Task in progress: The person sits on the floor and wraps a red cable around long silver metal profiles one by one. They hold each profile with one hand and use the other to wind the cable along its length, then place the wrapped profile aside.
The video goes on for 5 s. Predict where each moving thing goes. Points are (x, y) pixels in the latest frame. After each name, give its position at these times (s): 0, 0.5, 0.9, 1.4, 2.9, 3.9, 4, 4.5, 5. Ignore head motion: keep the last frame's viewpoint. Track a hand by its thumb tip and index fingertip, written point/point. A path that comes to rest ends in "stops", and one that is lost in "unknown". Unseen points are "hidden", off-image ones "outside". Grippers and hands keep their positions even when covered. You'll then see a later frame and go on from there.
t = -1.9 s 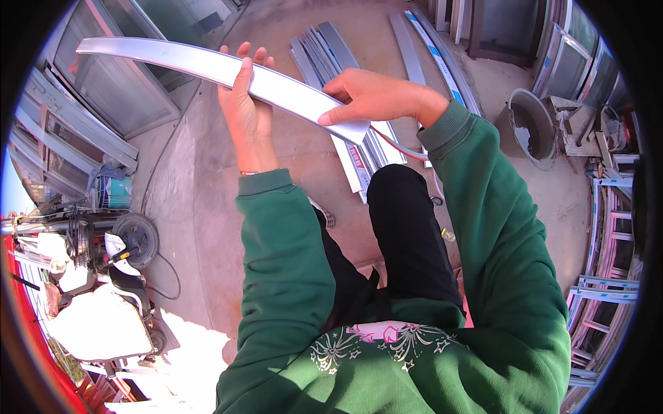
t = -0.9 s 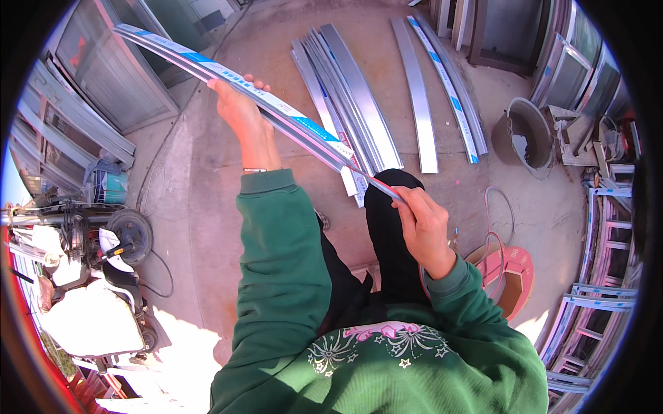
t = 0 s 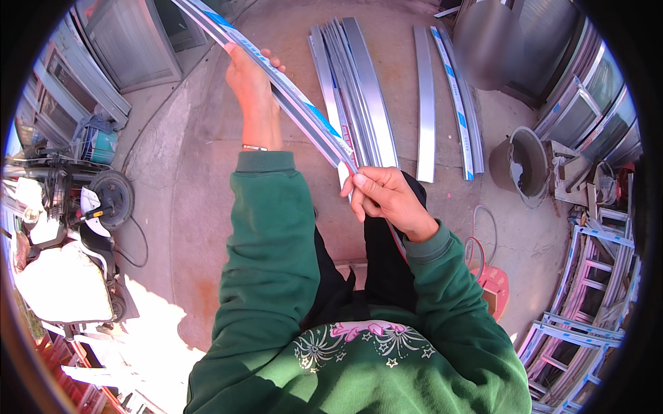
red and gray flexible strip: (363, 188) (366, 191) (370, 185) (368, 181) (360, 174) (364, 182) (360, 178) (357, 179) (355, 182)
left hand: (227, 43)/(256, 49) (236, 41)/(265, 50) (239, 42)/(269, 55) (238, 42)/(264, 51) (245, 46)/(272, 57) (249, 49)/(275, 60) stops
right hand: (357, 177)/(345, 196) (363, 189)/(358, 194) (357, 171)/(350, 183) (363, 182)/(357, 190) (355, 178)/(347, 188) (359, 183)/(352, 192) (356, 179)/(347, 188) (355, 185)/(347, 193) (355, 189)/(349, 198)

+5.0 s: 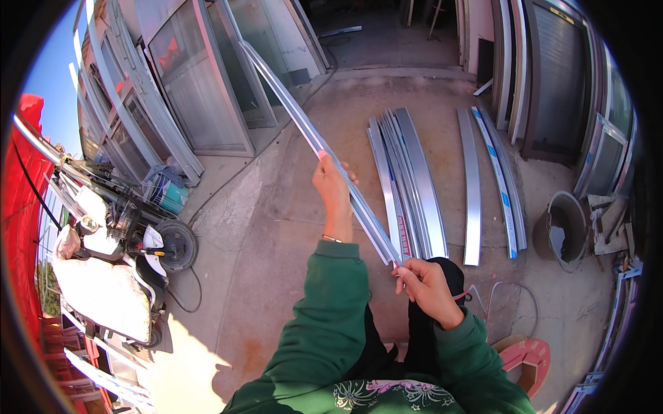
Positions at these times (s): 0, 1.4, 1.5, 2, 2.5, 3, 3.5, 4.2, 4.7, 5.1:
long silver metal profile: (328, 157) (321, 155) (323, 155) (332, 163) (329, 157) (334, 156) (339, 153) (369, 159) (389, 170) (389, 170)
red and gray flexible strip: (401, 266) (386, 271) (389, 267) (401, 260) (382, 264) (374, 272) (385, 264) (502, 246) (489, 265) (493, 266)
left hand: (320, 151)/(339, 162) (318, 152)/(336, 165) (320, 152)/(338, 164) (319, 150)/(339, 162) (325, 151)/(343, 165) (330, 151)/(346, 162) (337, 149)/(352, 156) (360, 144)/(357, 145) (379, 153)/(377, 152) (376, 151)/(378, 150)
right hand: (402, 272)/(396, 279) (404, 271)/(399, 279) (402, 267)/(397, 274) (401, 262)/(395, 270) (403, 264)/(397, 272) (406, 269)/(397, 270) (406, 264)/(401, 272) (471, 273)/(467, 277) (462, 302)/(463, 300) (461, 303)/(461, 300)

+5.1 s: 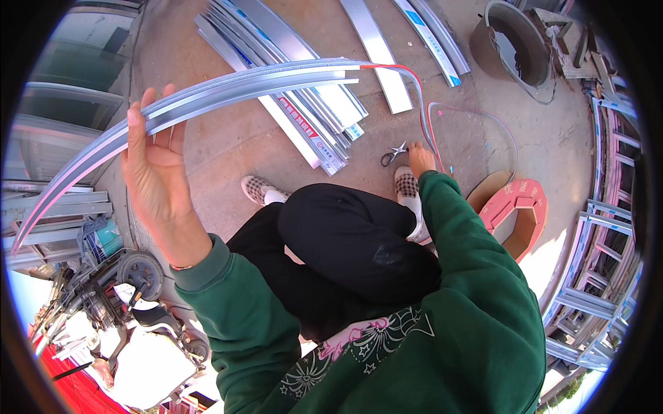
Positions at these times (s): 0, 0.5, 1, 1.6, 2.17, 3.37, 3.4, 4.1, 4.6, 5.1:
long silver metal profile: (171, 110) (158, 111) (159, 118) (162, 117) (162, 117) (173, 107) (172, 108) (150, 116) (144, 116) (150, 107)
red and gray flexible strip: (430, 135) (430, 135) (430, 135) (430, 135) (430, 135) (474, 169) (475, 168) hidden (449, 182) (590, 182)
black-handled scissors: (395, 153) (382, 137) (360, 113) (358, 114) (358, 107) (388, 165) stops
left hand: (127, 117)/(140, 101) (136, 110)/(141, 106) (148, 111)/(149, 110) (150, 111)/(155, 108) (160, 106)/(159, 108) (149, 107)/(154, 106) (149, 106)/(154, 106) (126, 118)/(136, 115) (121, 119)/(133, 113) (125, 113)/(140, 106)
right hand: (414, 153)/(412, 149) (387, 136)/(380, 127) (360, 126)/(338, 133) (354, 128)/(339, 139) (354, 117)/(343, 134) (460, 177)/(469, 177) (458, 178)/(467, 177) unknown

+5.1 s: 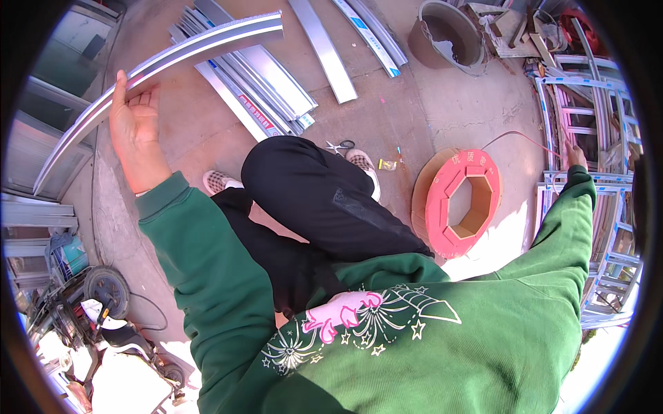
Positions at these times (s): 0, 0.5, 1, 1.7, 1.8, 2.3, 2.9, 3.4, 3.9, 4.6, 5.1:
long silver metal profile: (140, 76) (147, 101) (148, 102) (151, 99) (151, 100) (145, 99) (128, 94) (128, 89) (124, 93) (122, 100) (118, 104)
red and gray flexible strip: (539, 144) (306, 122) (280, 103) (277, 108) (277, 108) (272, 125) (308, 114) (311, 114) (302, 102) (284, 108) (292, 115)
left hand: (120, 76)/(131, 76) (109, 122)/(126, 103) (108, 115)/(127, 97) (112, 109)/(131, 93) (113, 108)/(132, 93) (105, 101)/(129, 88) (97, 92)/(115, 84) (103, 82)/(113, 80) (99, 87)/(108, 87) (94, 95)/(105, 92) (92, 98)/(104, 96)
right hand: (563, 142)/(568, 153) (333, 121)/(325, 106) (305, 111)/(285, 99) (297, 114)/(279, 106) (297, 115)/(281, 105) (277, 133)/(273, 127) (311, 117)/(301, 116) (318, 118)/(309, 118) (312, 106)/(302, 108) (294, 109)/(285, 112) (296, 115)/(288, 127)

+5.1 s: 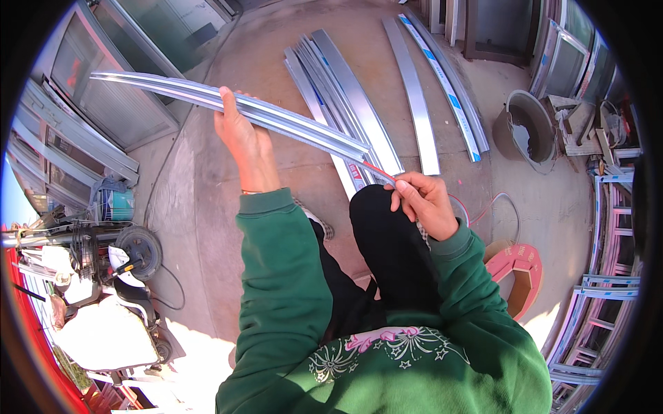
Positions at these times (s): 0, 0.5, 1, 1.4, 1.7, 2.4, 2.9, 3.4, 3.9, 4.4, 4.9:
long silver metal profile: (243, 107) (244, 108) (248, 98) (250, 95) (250, 95) (261, 88) (260, 87) (262, 87) (252, 87) (285, 85) (292, 87)
red and gray flexible strip: (392, 179) (397, 180) (410, 179) (405, 174) (404, 163) (408, 165) (407, 161) (408, 160) (475, 139) stops
left hand: (221, 89)/(231, 92) (224, 90)/(232, 94) (246, 86)/(250, 91) (254, 86)/(256, 86) (252, 86)/(255, 86) (269, 81)/(266, 81) (269, 80)/(267, 81) (269, 81)/(267, 81) (264, 76)/(258, 77) (279, 73)/(278, 71) (282, 73)/(280, 73)
right hand: (398, 182)/(388, 189) (403, 183)/(394, 188) (408, 181)/(399, 188) (405, 180)/(396, 186) (405, 170)/(396, 176) (399, 171)/(391, 177) (400, 169)/(393, 175) (401, 167)/(392, 171) (417, 201)/(413, 196) (415, 221)/(418, 219) (413, 219)/(413, 217)

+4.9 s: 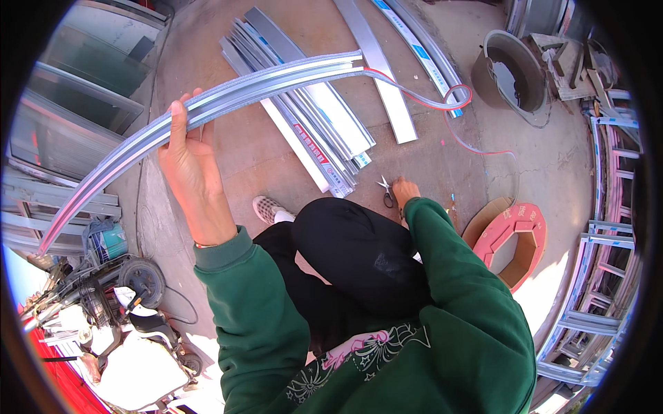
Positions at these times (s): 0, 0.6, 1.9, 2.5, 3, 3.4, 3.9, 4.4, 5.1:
long silver metal profile: (195, 112) (188, 117) (185, 132) (181, 133) (177, 139) (174, 137) (172, 136) (171, 137) (171, 126)
black-handled scissors: (386, 190) (382, 147) hidden hidden hidden hidden hidden hidden hidden
left hand: (174, 105)/(178, 100) (180, 107)/(179, 106) (184, 113)/(179, 115) (159, 124)/(186, 109) (148, 126)/(185, 105) (146, 124)/(184, 106) (147, 122)/(184, 105) (146, 122)/(183, 106) (153, 121)/(191, 108)
right hand: (398, 189)/(398, 186) (387, 158)/(378, 144) (396, 166)/(394, 175) (269, 196)/(289, 207) (257, 201)/(274, 212) (251, 200)/(268, 212) (244, 198)/(267, 212) (240, 198)/(265, 210) (251, 194)/(279, 201)

